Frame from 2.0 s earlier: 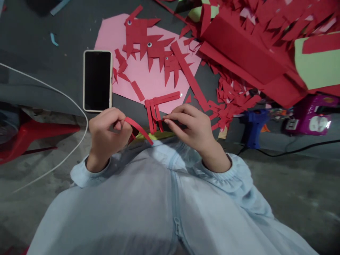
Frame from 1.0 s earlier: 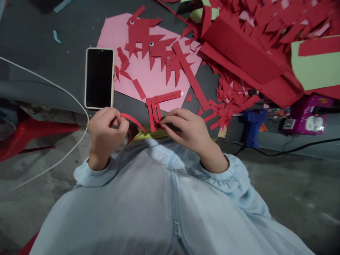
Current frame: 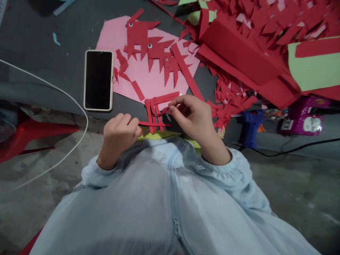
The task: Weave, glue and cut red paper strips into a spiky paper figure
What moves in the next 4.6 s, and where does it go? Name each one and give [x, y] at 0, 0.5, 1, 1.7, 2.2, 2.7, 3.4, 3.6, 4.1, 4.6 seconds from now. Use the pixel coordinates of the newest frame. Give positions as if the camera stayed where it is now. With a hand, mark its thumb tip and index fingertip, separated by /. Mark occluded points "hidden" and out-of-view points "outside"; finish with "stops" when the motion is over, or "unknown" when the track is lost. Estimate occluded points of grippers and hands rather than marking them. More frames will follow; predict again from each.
long narrow red paper strip: [147, 124] [140, 135] [138, 139] [139, 135] [146, 133] [146, 135] [149, 116] [153, 120] [152, 120] [146, 113]
left hand: [133, 125]/[132, 131] [130, 132]/[127, 139] [129, 137]/[126, 145] [131, 134]/[128, 143] [135, 131]/[132, 139] [134, 131]/[131, 139] [137, 118]/[134, 126] [139, 119]/[139, 123] [139, 118]/[137, 118] [135, 110]/[134, 112]
right hand: [171, 108]/[170, 108] [164, 125]/[155, 126] [152, 134]/[153, 128] [157, 125]/[155, 124] [158, 119]/[158, 121] [158, 117]/[158, 118] [160, 104]/[161, 107] [161, 103]/[162, 107] [161, 113]/[159, 113] [157, 117]/[157, 117]

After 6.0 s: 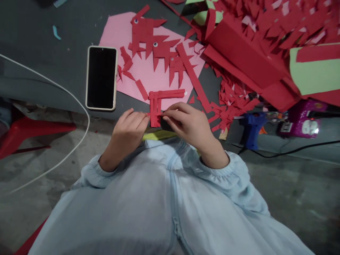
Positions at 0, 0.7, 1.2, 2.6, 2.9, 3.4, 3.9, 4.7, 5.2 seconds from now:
long narrow red paper strip: [149, 115] [147, 111] [148, 111] [150, 110] [150, 110] [149, 111] [149, 108] [145, 105] [145, 102]
left hand: [144, 127]/[149, 119] [147, 124]/[153, 112] [148, 121]/[153, 110] [149, 121]/[154, 114] [149, 122]/[155, 113] [145, 125]/[150, 116] [145, 124]/[151, 113] [149, 125]/[156, 115] [152, 129]/[161, 121]
right hand: [163, 119]/[160, 117] [162, 121]/[162, 116] [158, 125]/[159, 120] [179, 102]/[178, 107] [178, 102]/[176, 107] [158, 124]/[160, 123] [161, 116]/[159, 113] [167, 109]/[163, 105] [172, 108]/[170, 104]

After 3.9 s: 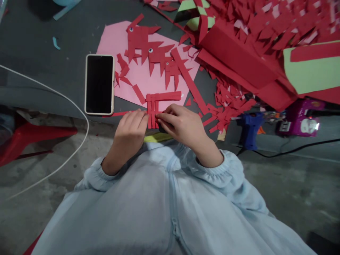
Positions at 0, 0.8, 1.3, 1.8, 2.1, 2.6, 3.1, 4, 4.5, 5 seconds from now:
woven red paper piece: [155, 102] [155, 101] [156, 103] [156, 103] [156, 103] [154, 105] [154, 104] [158, 107] [159, 109] [159, 106]
long narrow red paper strip: [147, 112] [143, 109] [143, 106] [142, 105] [140, 105] [128, 106] [127, 106] hidden hidden hidden
left hand: [144, 127]/[150, 117] [147, 129]/[154, 119] [150, 132]/[159, 125] [145, 123]/[153, 111] [144, 121]/[151, 110] [144, 121]/[151, 110] [142, 122]/[150, 110] [152, 112]/[151, 109] [152, 110]/[155, 109] [158, 111]/[154, 111]
right hand: [159, 119]/[157, 116] [164, 112]/[161, 108] [169, 111]/[168, 107] [172, 110]/[170, 106] [167, 102]/[164, 98] [158, 102]/[157, 99] [156, 102]/[156, 102] [160, 105]/[160, 108] [160, 110]/[164, 111] [160, 104]/[163, 109]

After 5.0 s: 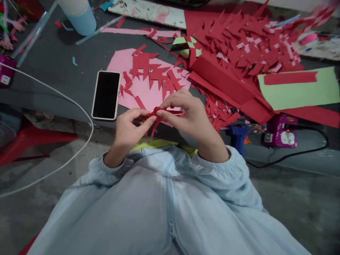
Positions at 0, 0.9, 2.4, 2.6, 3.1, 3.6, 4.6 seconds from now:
woven red paper piece: [157, 113] [153, 114] [156, 111] [155, 110] [142, 94] [155, 112] [156, 116]
left hand: [156, 118]/[153, 118] [172, 124]/[156, 125] [163, 121]/[155, 118] [160, 119]/[156, 119] [142, 109]/[143, 106] [157, 128]/[151, 118] [139, 124]/[143, 114]
right hand: [157, 111]/[160, 116] [153, 110]/[157, 115] [161, 118]/[174, 124] [161, 118]/[170, 124] [173, 105]/[171, 95] [171, 119]/[168, 118] [158, 119]/[159, 117]

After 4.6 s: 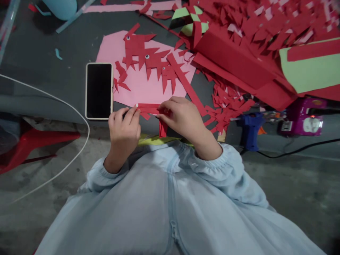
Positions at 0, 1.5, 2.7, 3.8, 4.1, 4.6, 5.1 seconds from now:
left hand: [137, 122]/[141, 110] [128, 118]/[132, 108] [125, 112]/[125, 102] [131, 116]/[132, 108] [139, 115]/[135, 106] [141, 114]/[138, 108] [142, 112]/[139, 111]

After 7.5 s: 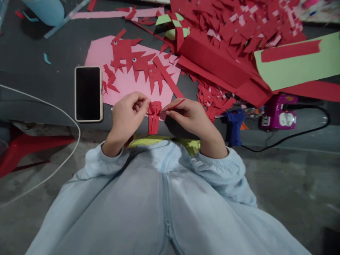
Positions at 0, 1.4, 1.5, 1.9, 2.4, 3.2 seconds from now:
woven red paper piece: [154, 112] [149, 107] [149, 107] [150, 108] [150, 110] [147, 108]
left hand: [148, 101]/[148, 104] [142, 117]/[144, 111] [143, 118]/[145, 111] [143, 120]/[146, 111] [147, 115]/[150, 108] [148, 108]/[147, 98]
right hand: [167, 112]/[161, 113] [160, 118]/[148, 114] [157, 120]/[146, 117] [156, 122]/[147, 122] [162, 111]/[155, 109] [156, 107]/[152, 91]

